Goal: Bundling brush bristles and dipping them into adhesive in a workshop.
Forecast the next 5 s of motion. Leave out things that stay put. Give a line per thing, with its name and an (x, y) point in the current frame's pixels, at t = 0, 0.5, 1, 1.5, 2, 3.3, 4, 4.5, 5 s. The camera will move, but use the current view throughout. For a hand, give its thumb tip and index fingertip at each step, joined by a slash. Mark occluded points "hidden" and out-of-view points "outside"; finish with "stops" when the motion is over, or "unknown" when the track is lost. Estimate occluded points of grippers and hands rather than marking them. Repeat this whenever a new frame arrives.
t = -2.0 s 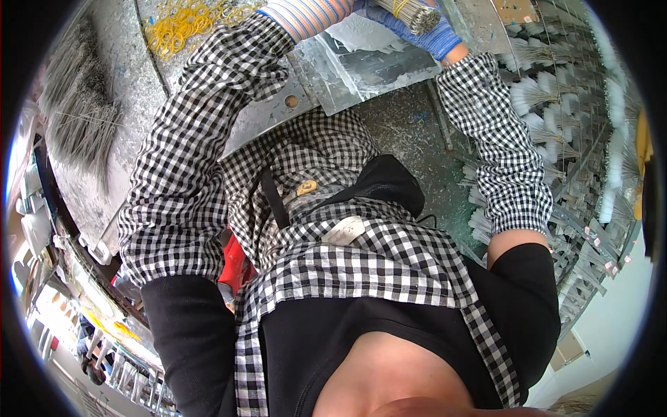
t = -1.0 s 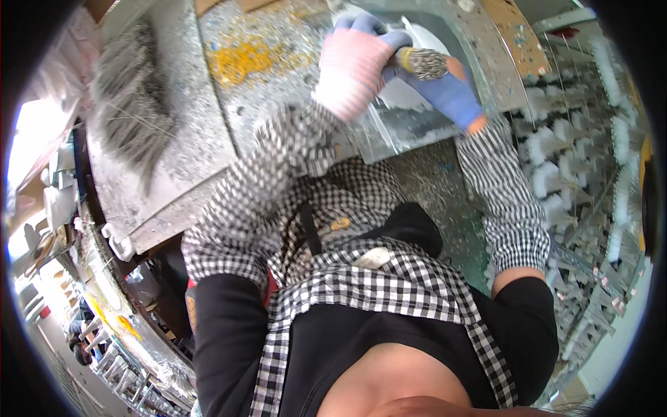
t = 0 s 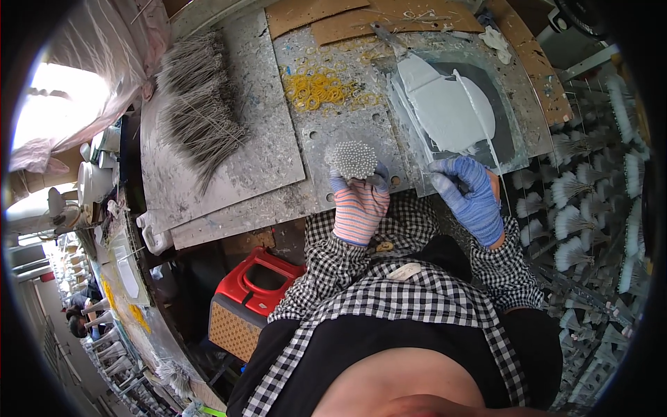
bristle bundle tied with a yellow rubber band: (352, 162) (356, 165) (325, 152) (301, 122) (138, 36) outside hidden hidden hidden
left hand: (333, 161)/(357, 153) (320, 162)/(344, 151) (330, 141)/(314, 112) (310, 110)/(315, 88) (149, 26)/(147, 25) unknown
right hand: (437, 178)/(437, 167) (435, 174)/(434, 163) (413, 155)/(409, 142) (254, 94)/(250, 65) outside unknown

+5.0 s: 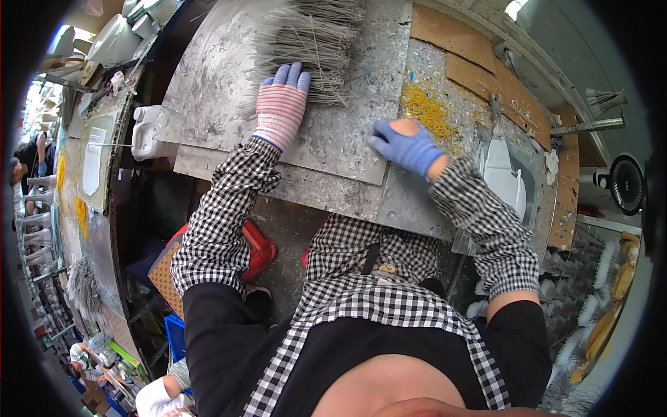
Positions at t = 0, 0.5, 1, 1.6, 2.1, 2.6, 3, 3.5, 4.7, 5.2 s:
untied bunch of grey wire bristles: hidden (312, 95) (305, 137) (308, 170) (304, 168) (425, 162) hidden hidden (410, 160) (419, 163)
left hand: (301, 90)/(304, 73) (303, 88)/(305, 75) (302, 131)/(306, 119) (300, 170)/(309, 146) (299, 164)/(304, 150) (421, 186)/(424, 159) (440, 179)/(442, 159) (425, 146)/(425, 127) (430, 149)/(415, 123) (436, 152)/(423, 128)
right hand: (370, 135)/(379, 133) (310, 57)/(301, 52) (317, 59)/(313, 48) (307, 87)/(308, 80) (336, 113)/(328, 111) (401, 165)/(419, 117) (454, 161)/(474, 110) (426, 206)/(439, 158) (451, 187)/(451, 184) (461, 230)/(462, 226)

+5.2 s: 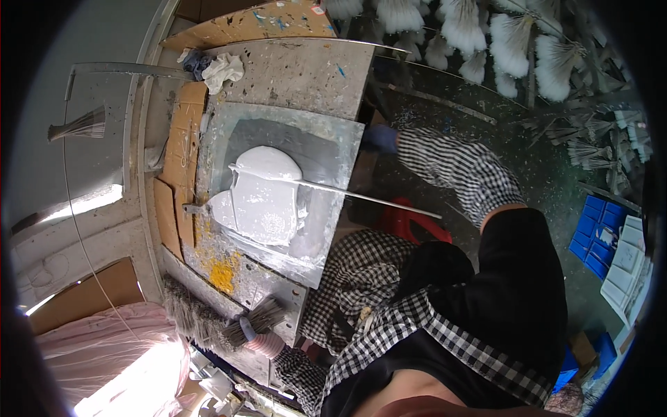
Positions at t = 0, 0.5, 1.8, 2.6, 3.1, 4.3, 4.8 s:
untied bunch of grey wire bristles: (255, 322) (255, 321) (249, 321) (251, 325) (251, 327) (271, 300) (286, 283)
black smartphone: hidden (383, 137) (442, 113) (432, 121) (361, 155) hidden hidden
left hand: (243, 321)/(234, 317) (244, 319)/(235, 314) (240, 319)/(233, 312) (240, 322)/(233, 315) (240, 325)/(232, 319) (269, 302)/(250, 292) (314, 299)/(274, 288)
right hand: (368, 148)/(363, 143) (383, 135)/(387, 142) (438, 144)/(465, 106) (428, 149)/(451, 113) (365, 170)/(373, 147) (283, 304)/(264, 290) (296, 295)/(279, 280)

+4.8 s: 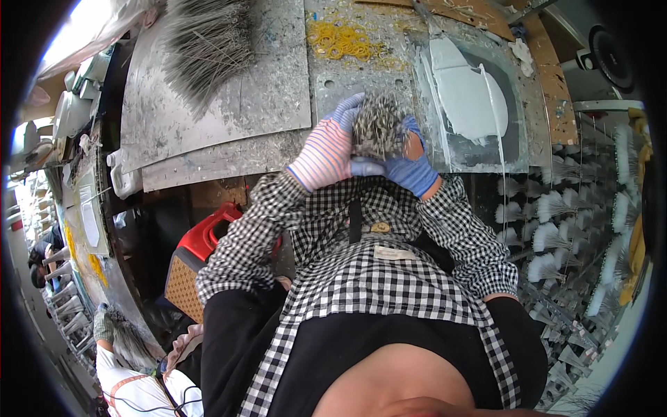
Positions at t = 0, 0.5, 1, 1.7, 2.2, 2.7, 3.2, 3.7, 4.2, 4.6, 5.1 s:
untied bunch of grey wire bristles: (379, 129) (390, 165) (366, 165) (365, 155) (358, 160) (362, 157) (354, 161) (367, 159) (363, 164) (375, 168) (369, 163)
left hand: (373, 170)/(368, 115) (373, 194)/(369, 148) (366, 200)/(361, 185) (339, 205)/(336, 195) (356, 201)/(350, 199) (314, 184)/(305, 174) (342, 197)/(342, 204) (276, 196)/(273, 195) (370, 204)/(365, 184) (377, 218)/(379, 195) (393, 235)/(375, 176)
right hand: (363, 145)/(363, 116) (386, 152)/(373, 136) (366, 197)/(361, 189) (400, 202)/(400, 180) (372, 202)/(374, 189) (391, 201)/(387, 194) (388, 194)/(386, 190) (410, 198)/(410, 167) (362, 203)/(362, 183) (362, 235)/(357, 192) (357, 223)/(350, 189)

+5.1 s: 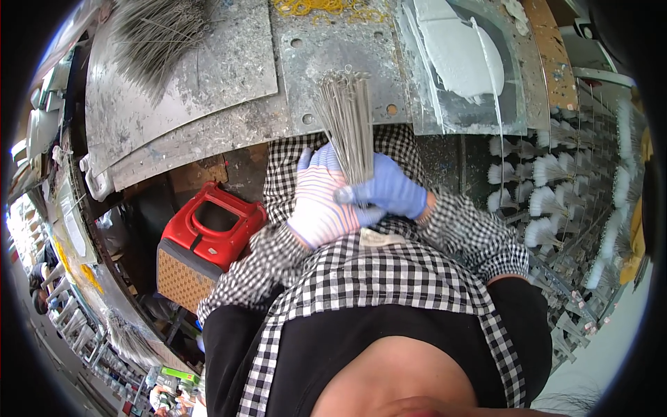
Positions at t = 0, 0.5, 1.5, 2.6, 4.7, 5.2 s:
untied bunch of grey wire bristles: (349, 130) (368, 170) hidden hidden (358, 124) (355, 127)
left hand: (381, 211)/(358, 145) (346, 210)/(337, 167) (366, 58)/(360, 34) (330, 60)/(333, 39) (356, 177)/(359, 157) (359, 166)/(361, 151)
right hand: (339, 201)/(330, 162) (350, 204)/(352, 160) (247, 58)/outside (272, 128)/(257, 48) (358, 178)/(352, 176) (349, 187)/(345, 177)

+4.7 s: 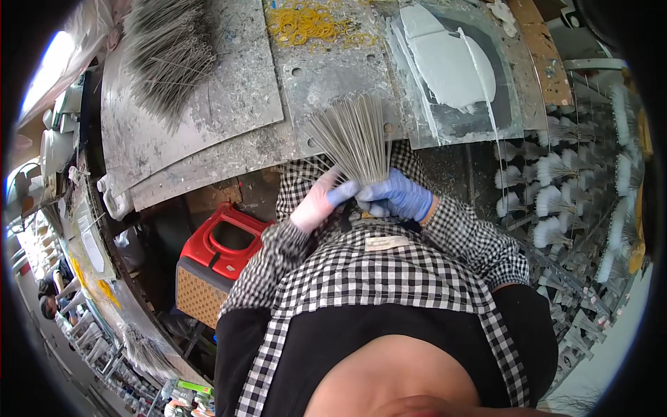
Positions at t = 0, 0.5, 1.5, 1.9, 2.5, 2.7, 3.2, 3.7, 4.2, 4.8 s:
untied bunch of grey wire bristles: (356, 144) (354, 148) (376, 148) (366, 141) (351, 164) (376, 158) (346, 92) (336, 101) (336, 128) hidden
left hand: (358, 192)/(360, 175) (358, 183)/(361, 169) (356, 167)/(367, 156) (365, 169)/(375, 163) (347, 164)/(365, 115) (401, 197)/(417, 122) (375, 98)/(360, 69) (368, 128)/(364, 87) (387, 135)/(375, 100) (339, 66)/(351, 53)
right hand: (360, 194)/(355, 192) (352, 202)/(349, 194) (371, 187)/(374, 180) (371, 197)/(366, 185) (364, 223)/(357, 210) (364, 215)/(347, 179) (325, 143)/(321, 85) (332, 147)/(333, 102) (365, 138)/(345, 85) (277, 182)/(230, 126)

